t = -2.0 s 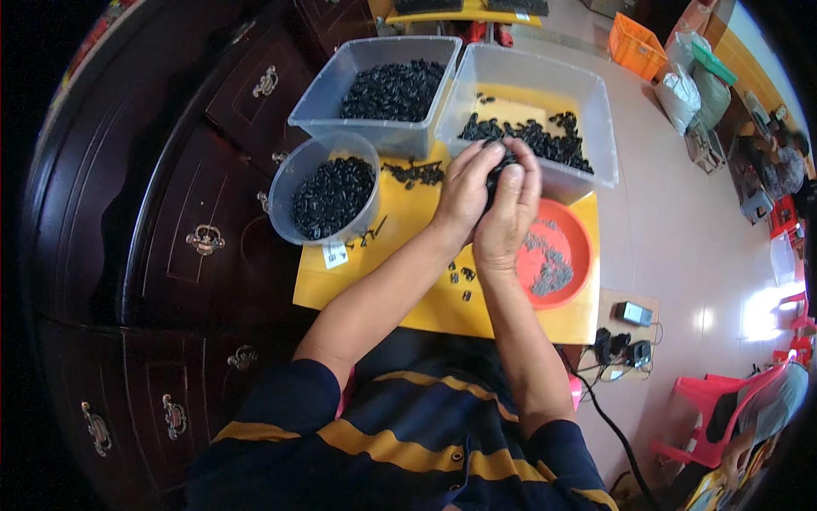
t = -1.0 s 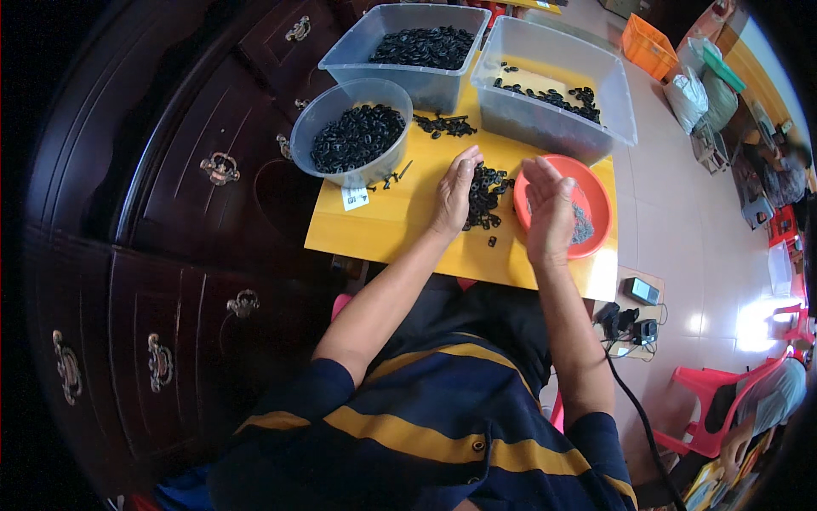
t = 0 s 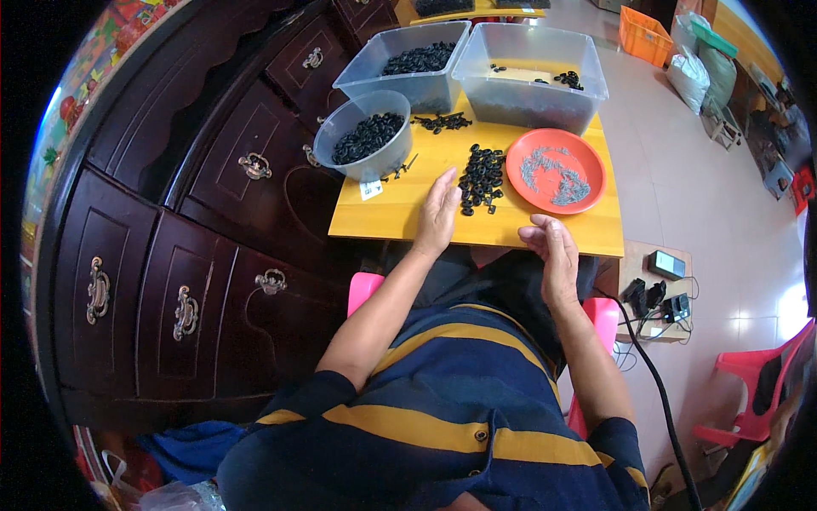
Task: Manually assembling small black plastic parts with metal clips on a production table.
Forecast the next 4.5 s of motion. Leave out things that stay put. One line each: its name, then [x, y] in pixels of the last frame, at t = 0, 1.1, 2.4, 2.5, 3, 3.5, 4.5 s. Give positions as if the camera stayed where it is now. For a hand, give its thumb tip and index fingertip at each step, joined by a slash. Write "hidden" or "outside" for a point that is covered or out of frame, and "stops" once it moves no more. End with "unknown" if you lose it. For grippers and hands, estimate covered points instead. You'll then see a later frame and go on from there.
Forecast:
small black plastic part: hidden hidden [491, 238] [492, 241] [523, 236] [511, 237] [514, 233]
left hand: [455, 189]/[456, 171] [488, 241]/[487, 233] [489, 249]/[489, 237] [490, 250]/[490, 239] [518, 235]/[521, 231] [544, 179]/[544, 174] [538, 174]/[536, 169]
right hand: [557, 223]/[535, 219] [511, 243]/[506, 237] [519, 239]/[516, 234] [517, 240]/[514, 234] [530, 230]/[528, 232] [515, 237]/[509, 236] [517, 236]/[513, 232]

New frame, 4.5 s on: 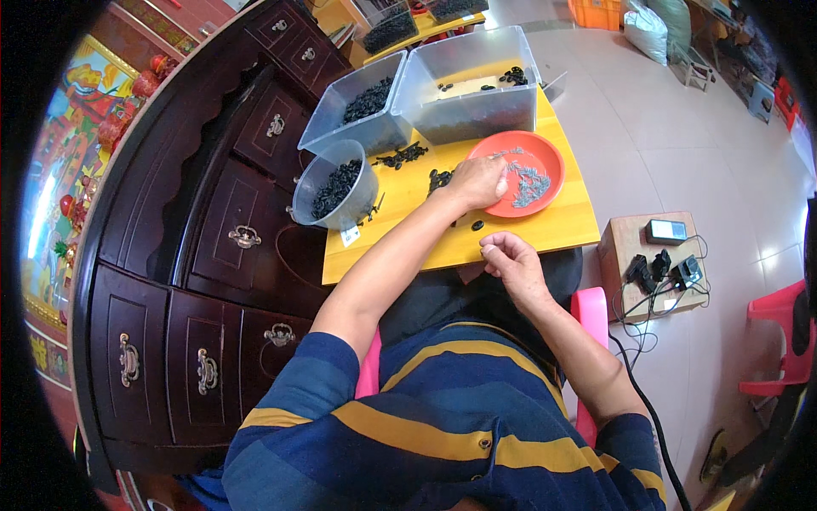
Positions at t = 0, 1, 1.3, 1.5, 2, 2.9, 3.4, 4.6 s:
small black plastic part: [483, 247] [482, 257] [479, 257] [478, 258] [476, 264] [477, 262] [477, 264] [481, 258]
left hand: [499, 181]/[497, 176] [472, 257]/[479, 241] [472, 251]/[474, 245] [470, 257]/[471, 251] [469, 259]/[471, 257] [467, 257]/[468, 259] [470, 260]/[469, 262] [411, 222]/[412, 219]
right hand: [485, 249]/[482, 245] [483, 253]/[482, 261] [482, 256]/[483, 262] [482, 255]/[482, 260] [479, 258]/[477, 264] [482, 260]/[480, 253] [481, 260]/[484, 251] [484, 255]/[488, 247]

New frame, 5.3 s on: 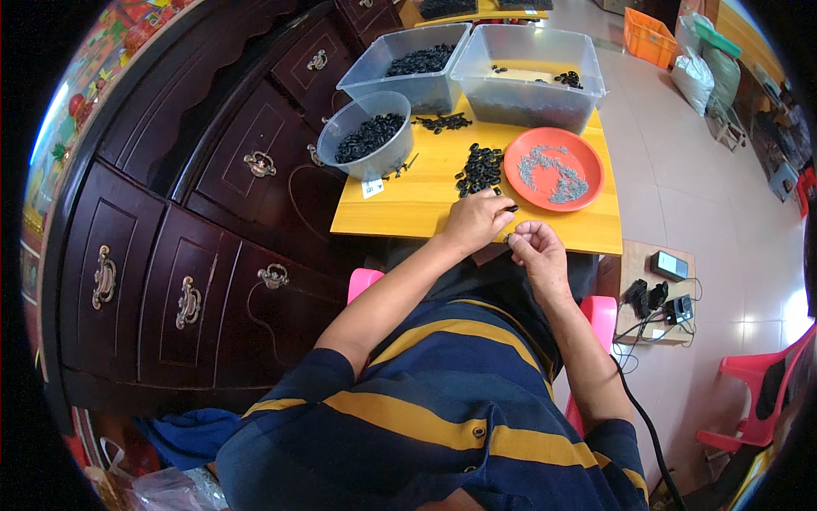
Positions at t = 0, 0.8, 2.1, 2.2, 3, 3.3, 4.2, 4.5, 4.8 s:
small black plastic part: [512, 208] [499, 223] [488, 229] [485, 228] [496, 240] stops
left hand: [510, 215]/[510, 204] [496, 222]/[499, 219] [485, 235]/[492, 220] [483, 233]/[489, 218] [491, 241]/[497, 230] [495, 249]/[501, 234] [501, 253]/[507, 233] stops

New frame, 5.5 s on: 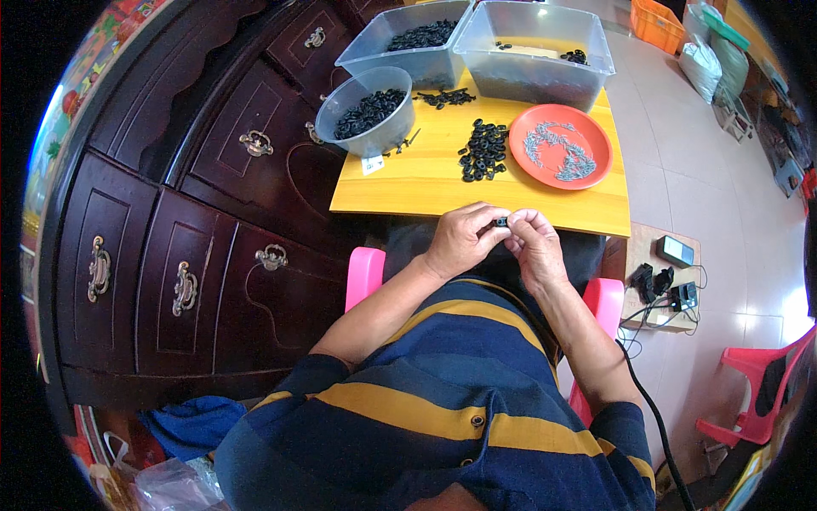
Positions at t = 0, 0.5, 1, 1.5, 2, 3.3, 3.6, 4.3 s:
left hand: [505, 232]/[506, 216] [507, 235]/[507, 218] [381, 112]/[375, 93] [460, 180]/[465, 166] [455, 167]/[456, 162] [457, 172]/[455, 170] [444, 167]/[445, 165] [444, 178]/[440, 175]
right hand: [512, 218]/[516, 218] [513, 220]/[517, 221] [498, 235]/[498, 234] [501, 233]/[502, 231] [499, 234]/[499, 233] [497, 233]/[498, 231] [500, 227]/[501, 229] [495, 178]/[501, 175]

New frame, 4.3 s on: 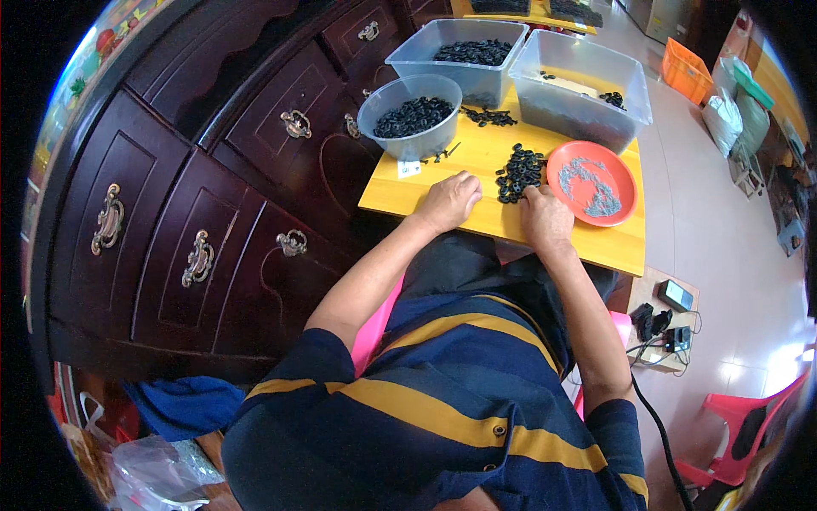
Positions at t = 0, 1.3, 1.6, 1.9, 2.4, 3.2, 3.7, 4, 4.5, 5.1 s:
small black plastic part: [523, 198] [523, 246] [524, 247] [524, 247] [523, 247] [523, 247] [531, 246] stops
small black plastic part: hidden hidden hidden hidden hidden hidden [512, 198] [512, 198] [510, 198] [520, 231]
left hand: [478, 194]/[474, 190] [517, 238]/[515, 232] [518, 242]/[517, 233] [518, 242]/[518, 231] [517, 241]/[518, 227] [515, 244]/[519, 232] [504, 232]/[512, 209] [499, 210]/[503, 196] [505, 207]/[504, 202] [517, 238]/[524, 225]
right hand: [527, 202]/[532, 201] [533, 243]/[532, 241] [532, 244]/[530, 244] [531, 245]/[527, 242] [530, 250]/[528, 246] [527, 251]/[526, 246] [535, 245]/[534, 240] stops

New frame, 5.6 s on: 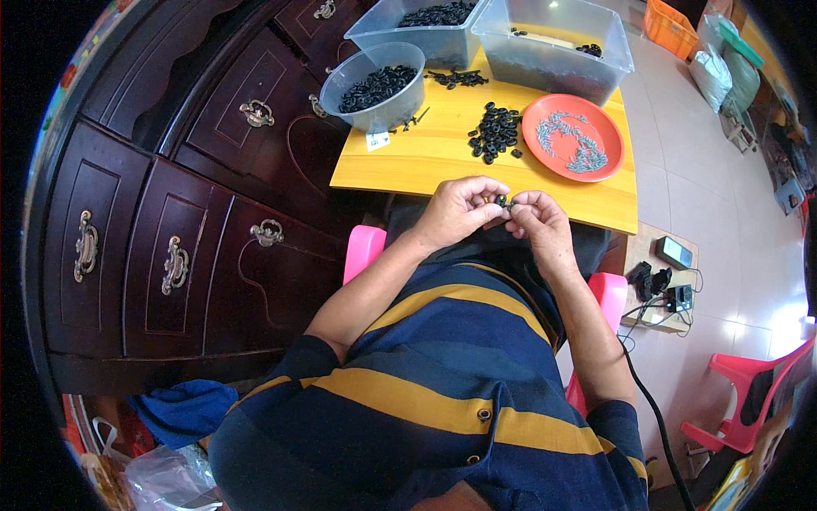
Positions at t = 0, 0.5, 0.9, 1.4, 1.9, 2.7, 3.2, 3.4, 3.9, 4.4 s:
left hand: [502, 210]/[505, 195] [503, 215]/[512, 201] [504, 214]/[516, 197] [512, 211]/[515, 191] [512, 213]/[516, 192] [512, 209]/[514, 191] [513, 210]/[514, 195] [513, 211]/[512, 196] [513, 209]/[520, 187] [511, 203]/[513, 177]

